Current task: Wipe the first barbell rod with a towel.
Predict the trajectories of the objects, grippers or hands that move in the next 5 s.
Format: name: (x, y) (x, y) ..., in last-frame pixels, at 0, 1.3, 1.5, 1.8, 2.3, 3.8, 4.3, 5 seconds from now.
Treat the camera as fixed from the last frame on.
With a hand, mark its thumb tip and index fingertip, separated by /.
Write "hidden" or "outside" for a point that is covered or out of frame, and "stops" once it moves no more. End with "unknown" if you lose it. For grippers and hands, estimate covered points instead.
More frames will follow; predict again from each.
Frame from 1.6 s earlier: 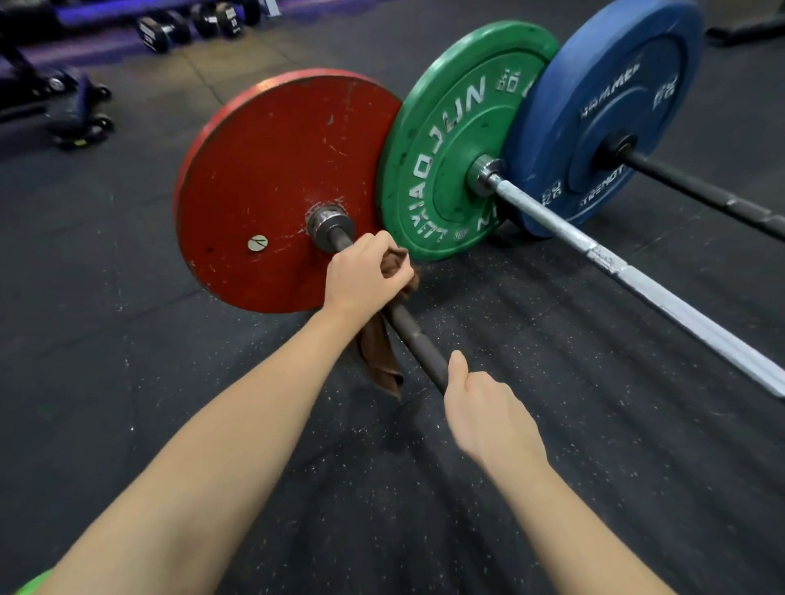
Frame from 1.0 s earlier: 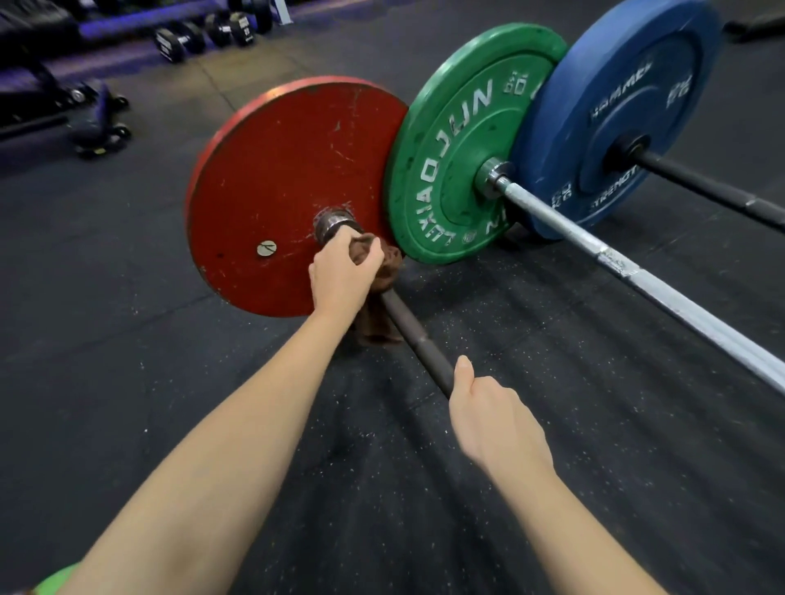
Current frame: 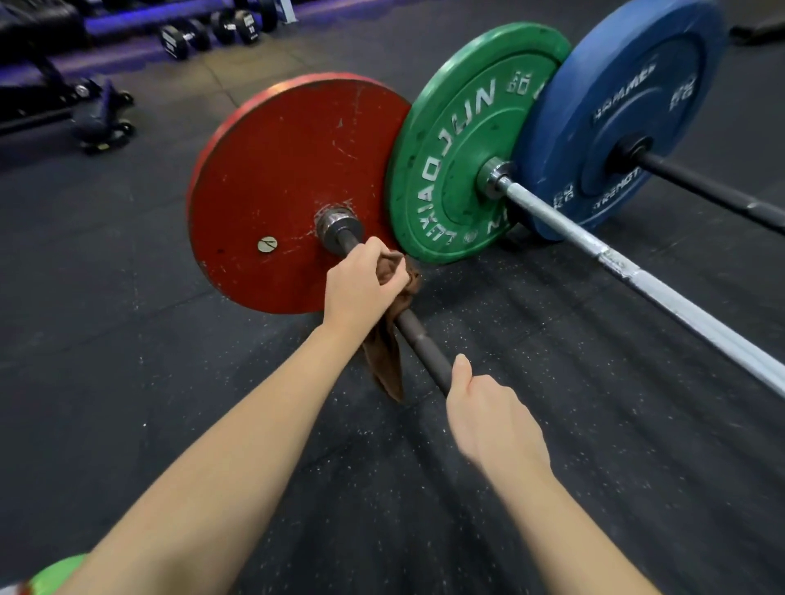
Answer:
brown towel: (390, 313) (360, 256) (374, 274) (361, 265) (371, 291) (356, 295) (358, 272) (353, 267)
left hand: (399, 264)/(387, 265) (377, 222)/(360, 216) (386, 245)/(373, 238) (380, 227)/(365, 219) (381, 236)/(370, 228) (325, 278)/(366, 271) (326, 254)/(361, 251) (346, 257)/(366, 245)
right hand: (482, 372)/(468, 374) (473, 357)/(465, 401) (473, 359)/(463, 390) (478, 365)/(469, 385) (487, 370)/(470, 372) (483, 365)/(467, 368) (483, 365)/(468, 371) (476, 364)/(464, 377)

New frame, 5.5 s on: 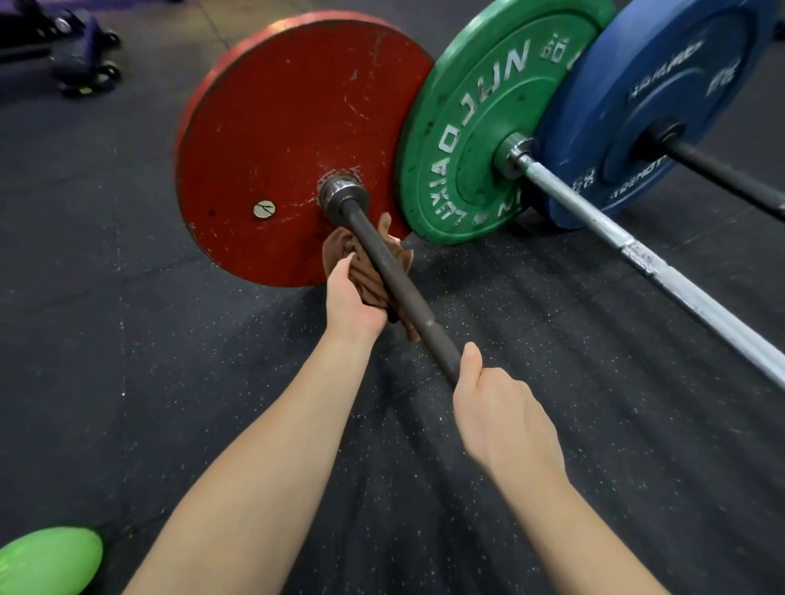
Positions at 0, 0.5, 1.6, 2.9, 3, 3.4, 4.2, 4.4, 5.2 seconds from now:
brown towel: (368, 272) (376, 283) (393, 331) (416, 366) (409, 365) (432, 390) (469, 446) (470, 448) (502, 494)
left hand: (360, 252)/(374, 228) (371, 262)/(391, 240) (386, 303)/(412, 282) (410, 346)/(439, 328) (411, 341)/(436, 328) (422, 350)/(460, 338) (455, 410)/(475, 390) (460, 434)/(479, 409) (490, 475)/(486, 447)
right hand: (483, 351)/(479, 386) (490, 353)/(473, 360) (483, 344)/(472, 390) (503, 374)/(501, 421) (521, 436)/(537, 479) (526, 466)/(546, 491) outside outside outside

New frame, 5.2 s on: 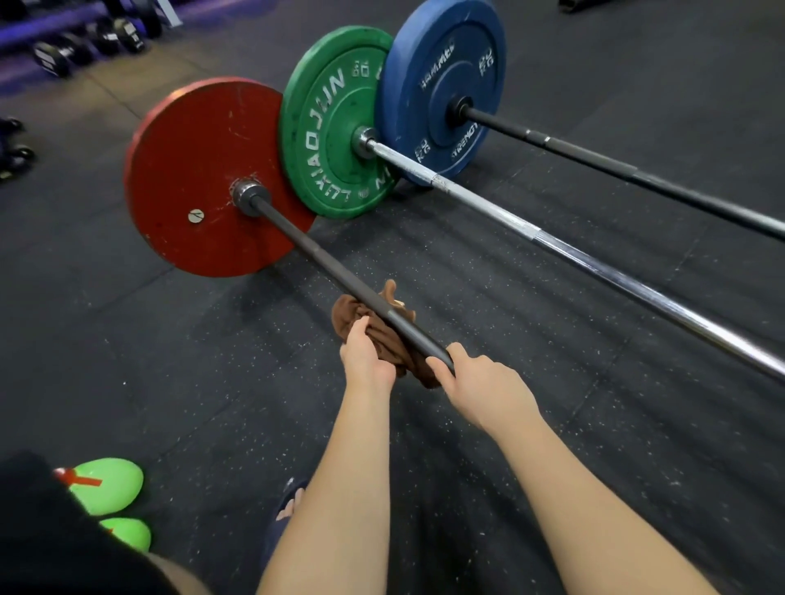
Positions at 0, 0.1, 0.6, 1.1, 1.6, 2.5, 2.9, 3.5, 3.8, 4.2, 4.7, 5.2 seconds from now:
brown towel: (383, 334) (375, 329) (405, 356) (419, 369) (413, 362) (441, 399) (482, 432) (511, 452) (494, 439) (546, 489) (521, 462) (598, 530)
left hand: (367, 319)/(372, 315) (356, 311)/(364, 305) (394, 344)/(398, 343) (402, 357)/(413, 345) (394, 350)/(401, 340) (431, 384)/(435, 374) (469, 412)/(479, 402) (496, 434)/(505, 417) (479, 418)/(501, 399) (534, 467)/(557, 439) (510, 445)/(533, 420) (582, 501)/(612, 478)
right hand: (435, 357)/(458, 363) (434, 356)/(459, 363) (433, 357)/(456, 362) (494, 371)/(490, 374) (555, 433)/(542, 429) (552, 428)/(541, 427) (542, 403)/(550, 442) (640, 492)/(638, 527) (644, 488)/(641, 514) (637, 491)/(632, 525) (653, 508)/(643, 511) outside

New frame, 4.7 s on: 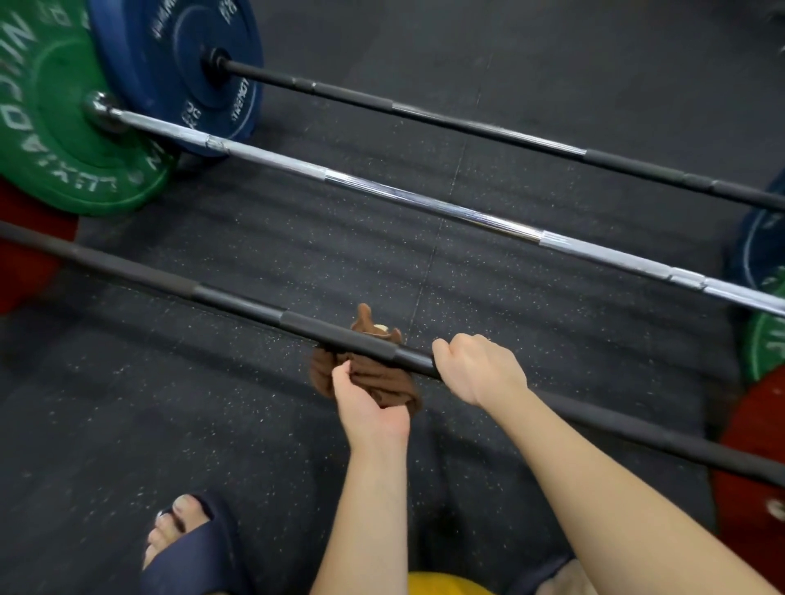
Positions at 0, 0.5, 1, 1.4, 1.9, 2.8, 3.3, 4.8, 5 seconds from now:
brown towel: (368, 371) (435, 390) (499, 421) (483, 404) (567, 440) (627, 474) (605, 447) (716, 488) (696, 486)
left hand: (354, 360)/(368, 333) (418, 376)/(435, 349) (485, 401)/(500, 372) (466, 386)/(478, 356) (553, 418)/(566, 392) (613, 445)/(636, 433) (593, 424)/(607, 404) (712, 470)/(731, 455) (688, 463)/(711, 446)
right hand: (461, 355)/(457, 360) (574, 361)/(583, 387) (579, 370)/(592, 400) (591, 381)/(606, 407) (619, 389)/(641, 426) (684, 442)/(666, 414) (689, 441)/(681, 413) outside outside

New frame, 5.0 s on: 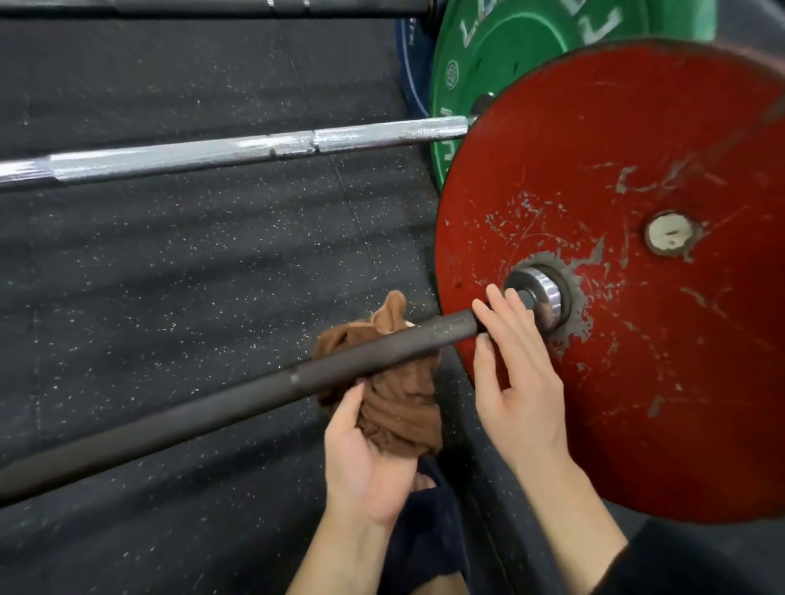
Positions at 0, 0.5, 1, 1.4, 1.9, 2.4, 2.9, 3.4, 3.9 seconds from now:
brown towel: (390, 385) (452, 354) (452, 347) (443, 369) (469, 393) (484, 437) (473, 369) (487, 385) (483, 377)
left hand: (373, 368)/(393, 330) (451, 342)/(471, 319) (451, 339)/(482, 320) (438, 355)/(471, 339) (466, 375)/(484, 367) (501, 358)/(487, 351) (452, 309)/(460, 324) (452, 309)/(443, 343) (448, 308)/(424, 345)
right hand: (490, 341)/(481, 301) (525, 357)/(500, 304) (518, 357)/(496, 306) (518, 364)/(498, 306) (486, 389)/(517, 345) (509, 391)/(495, 366) (498, 324)/(503, 313) (514, 346)/(498, 344) (507, 346)/(495, 343)

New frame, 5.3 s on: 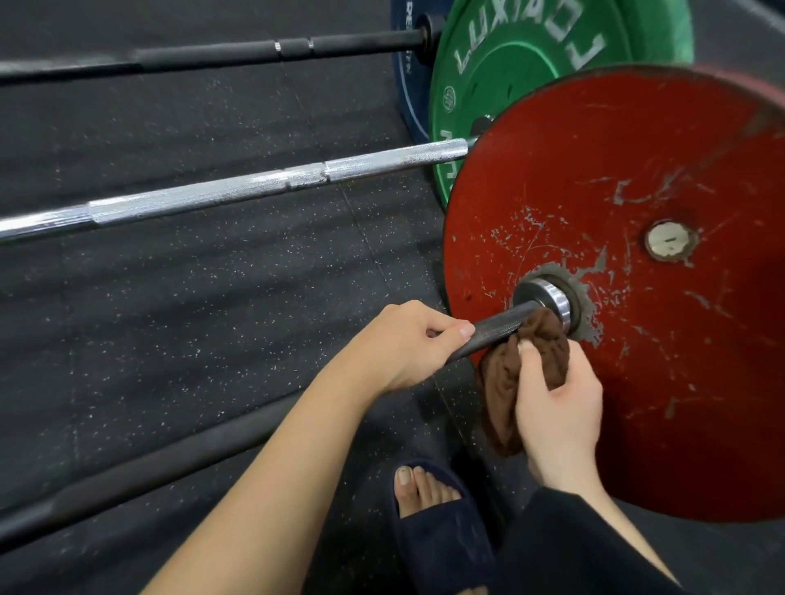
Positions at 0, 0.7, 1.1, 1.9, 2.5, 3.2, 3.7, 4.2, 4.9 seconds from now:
brown towel: (518, 374) (436, 428) (447, 421) (477, 401) (460, 395) (365, 461) (387, 455) (343, 479) (319, 464)
left hand: (470, 321)/(479, 330) (442, 316)/(425, 356) (377, 338)/(323, 393) (383, 340)/(320, 393) (383, 338)/(323, 390) (380, 339)/(323, 392) (337, 332)/(334, 364) (348, 350)/(341, 367) (342, 345)/(331, 388)
right hand: (533, 344)/(527, 353) (441, 392)/(439, 397) (448, 379)/(452, 388) (491, 358)/(492, 364) (467, 360)/(472, 368) (353, 426)/(374, 428) (357, 411)/(367, 401) (366, 414)/(355, 410) (340, 392)/(359, 397)

